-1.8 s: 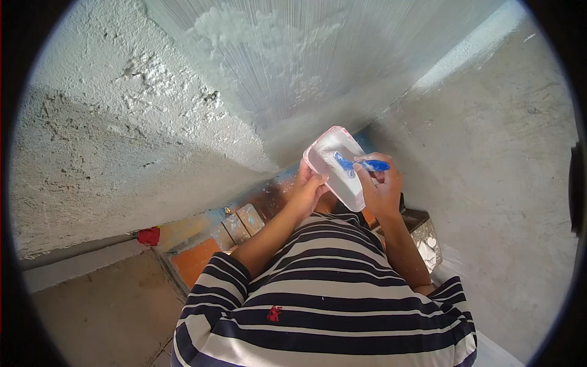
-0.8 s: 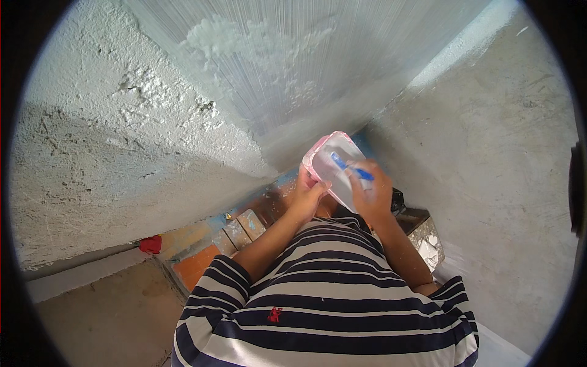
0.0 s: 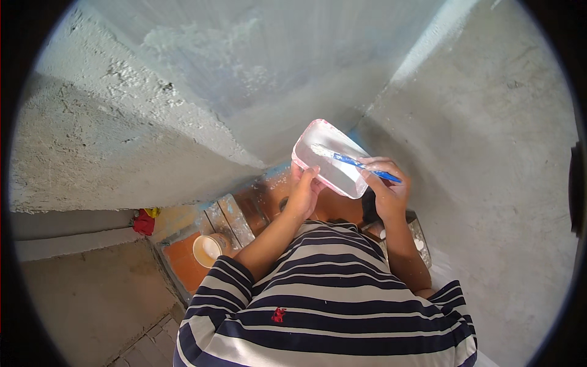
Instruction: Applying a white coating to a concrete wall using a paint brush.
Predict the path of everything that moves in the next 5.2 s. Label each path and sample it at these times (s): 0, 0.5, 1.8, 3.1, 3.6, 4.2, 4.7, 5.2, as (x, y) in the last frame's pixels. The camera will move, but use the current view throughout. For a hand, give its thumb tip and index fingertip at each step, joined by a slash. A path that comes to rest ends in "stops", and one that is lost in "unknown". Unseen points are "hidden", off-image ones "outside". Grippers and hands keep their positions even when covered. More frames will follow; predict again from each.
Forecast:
pink plastic paint tub: (332, 159) (360, 189) (356, 197) (232, 224) (245, 201) (249, 222) (249, 221) (249, 217)
blue-handled paint brush: (353, 162) (385, 198) (396, 202) (320, 206) (304, 180) (302, 155) (296, 145) (300, 161)
left hand: (314, 168)/(308, 150) (347, 200)/(338, 182) (341, 209)/(331, 192) (215, 225)/(223, 214) (229, 200)/(234, 192) (237, 216)/(237, 214) (236, 216)/(238, 212) (237, 210)/(238, 208)
right hand: (367, 172)/(369, 168) (389, 204)/(390, 200) (403, 203)/(402, 201) (334, 207)/(329, 206) (310, 181)/(310, 182) (304, 155)/(304, 156) (298, 150)/(297, 150) (302, 163)/(302, 161)

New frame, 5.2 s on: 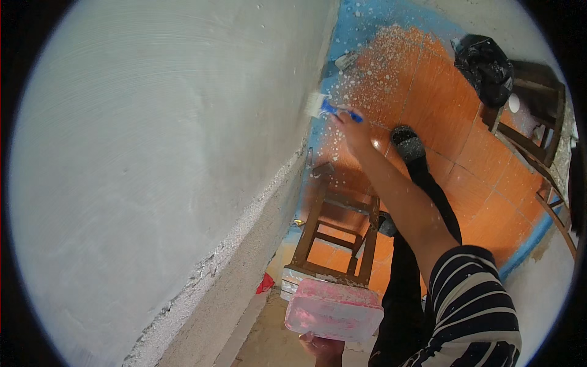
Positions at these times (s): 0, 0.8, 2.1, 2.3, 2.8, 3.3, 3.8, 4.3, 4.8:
pink plastic paint tub: (334, 310) (332, 331) (317, 343) (323, 338) (335, 337) (310, 366) outside outside outside
blue-handled paint brush: (332, 110) (281, 120) (336, 95) (329, 106) (311, 100) (143, 222) (235, 142) hidden (45, 267)
left hand: (306, 333)/(310, 305) (303, 355)/(306, 324) (292, 366)/(295, 338) (301, 359)/(304, 332) (305, 360)/(308, 331) outside/(286, 357) outside/(290, 361) outside/(288, 366) outside
right hand: (337, 112)/(336, 108) (296, 128)/(295, 118) (337, 94)/(339, 90) (333, 100)/(334, 97) (314, 99)/(316, 96) (176, 251)/(172, 221) (266, 154)/(268, 126) unknown

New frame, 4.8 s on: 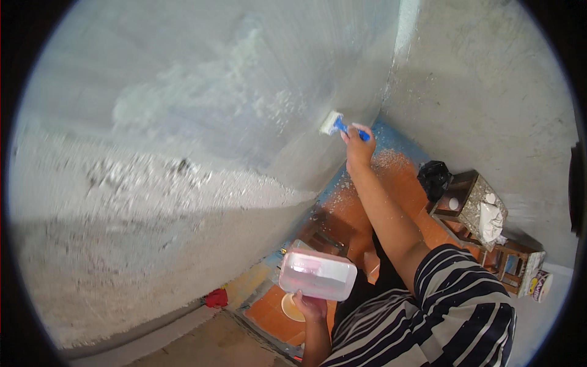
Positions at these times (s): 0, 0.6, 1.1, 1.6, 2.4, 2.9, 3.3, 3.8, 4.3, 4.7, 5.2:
pink plastic paint tub: (317, 274) (303, 287) (351, 277) (413, 272) (437, 282) (439, 285) (431, 289) (427, 286) (401, 283) (361, 276) (304, 293)
blue-handled paint brush: (344, 128) (378, 246) (412, 286) (449, 282) (463, 304) (474, 288) (456, 292) (451, 291) (445, 280) (457, 231) (409, 209)
left hand: (298, 291)/(298, 271) (280, 296)/(286, 280) (323, 288)/(329, 262) (405, 291)/(382, 269) (435, 306)/(404, 280) (431, 311)/(397, 284) (427, 315)/(394, 284) (430, 311)/(391, 287) (391, 308)/(362, 293) (342, 300)/(331, 283) (280, 311)/(286, 288)
right hand: (352, 127)/(354, 126) (399, 243)/(398, 240) (441, 282)/(441, 270) (455, 283)/(458, 281) (468, 302)/(471, 306) (485, 283)/(486, 277) (462, 288)/(470, 281) (459, 285)/(467, 282) (459, 273)/(467, 269) (479, 234)/(483, 225) (421, 214)/(422, 212)

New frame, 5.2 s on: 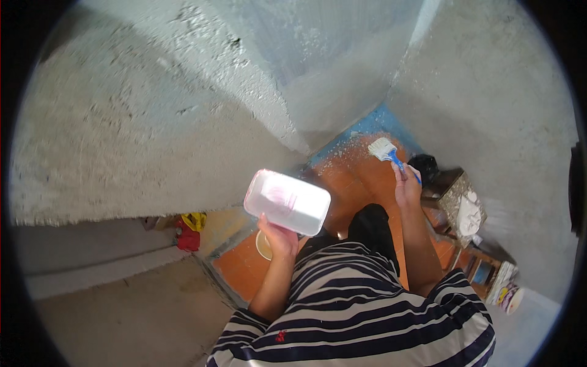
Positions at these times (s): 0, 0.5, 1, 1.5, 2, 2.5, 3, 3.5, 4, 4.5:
pink plastic paint tub: (287, 203) (286, 201) (299, 202) (298, 211) (296, 219) (293, 217) (298, 218) (301, 211) (300, 208) (293, 211)
blue-handled paint brush: (394, 159) (362, 164) (344, 147) (336, 136) (341, 116) (339, 139) (339, 137) (347, 106) (342, 112) (338, 120)
left hand: (260, 214)/(270, 196) (265, 202)/(271, 193) (286, 197)/(288, 196) (284, 207)/(285, 206) (279, 216)/(282, 213) (280, 213)/(278, 213) (284, 212)/(283, 213) (287, 209)/(285, 206) (281, 207)/(283, 201) (275, 213)/(275, 206)
right hand: (405, 165)/(406, 165) (370, 166)/(369, 166) (347, 147)/(347, 147) (340, 138)/(340, 138) (348, 122)/(348, 121) (344, 141)/(344, 141) (343, 137)/(342, 137) (353, 108)/(352, 108) (348, 117)/(347, 118) (342, 121)/(343, 121)

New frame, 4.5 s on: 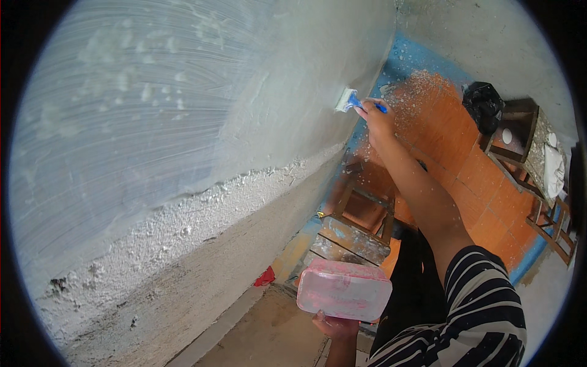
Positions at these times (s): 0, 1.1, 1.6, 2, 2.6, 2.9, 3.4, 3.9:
pink plastic paint tub: (344, 290) (334, 266) (343, 257) (344, 263) (342, 285) (328, 305) (319, 307) (326, 303)
blue-handled paint brush: (359, 103) (366, 105) (367, 120) (365, 118) (358, 115) (342, 105) (322, 106) (356, 125)
left hand: (318, 312)/(320, 286) (311, 284)/(316, 263) (323, 267)/(325, 254) (323, 276)/(323, 263) (316, 305)/(320, 279) (303, 327)/(307, 298) (294, 327)/(299, 299) (301, 325)/(302, 296)
right hand: (364, 103)/(367, 102) (379, 109)/(378, 108) (373, 119)/(373, 120) (366, 118)/(368, 118) (365, 115)/(366, 114) (359, 107)/(361, 106) (345, 113)/(347, 112) (363, 124)/(366, 122)

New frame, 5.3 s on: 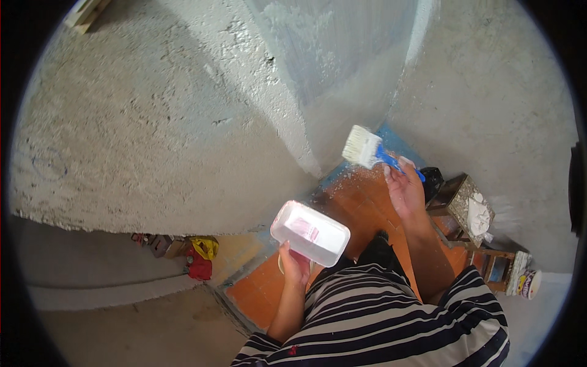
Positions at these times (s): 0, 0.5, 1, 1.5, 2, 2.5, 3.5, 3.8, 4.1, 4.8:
pink plastic paint tub: (310, 233) (357, 202) (403, 195) (426, 202) (427, 202) (418, 204) (389, 220) (375, 226) (342, 228) (298, 227)
blue-handled paint brush: (385, 158) (424, 177) (440, 193) (453, 213) (454, 229) (447, 231) (413, 237) (385, 226) (351, 246) (296, 240)
left hand: (285, 241)/(293, 227) (336, 215)/(323, 198) (400, 212)/(376, 204) (426, 223)/(400, 212) (422, 224)/(398, 213) (411, 224)/(387, 212) (372, 229)/(360, 215) (352, 225)/(346, 206) (316, 220)/(315, 204) (271, 221)/(271, 202)
right hand: (405, 162)/(404, 160) (443, 170)/(444, 157) (448, 197)/(449, 185) (460, 213)/(461, 205) (458, 231)/(461, 225) (452, 232)/(453, 226) (424, 240)/(420, 239) (400, 236)/(389, 239) (368, 250)/(355, 252) (319, 258)/(301, 260)

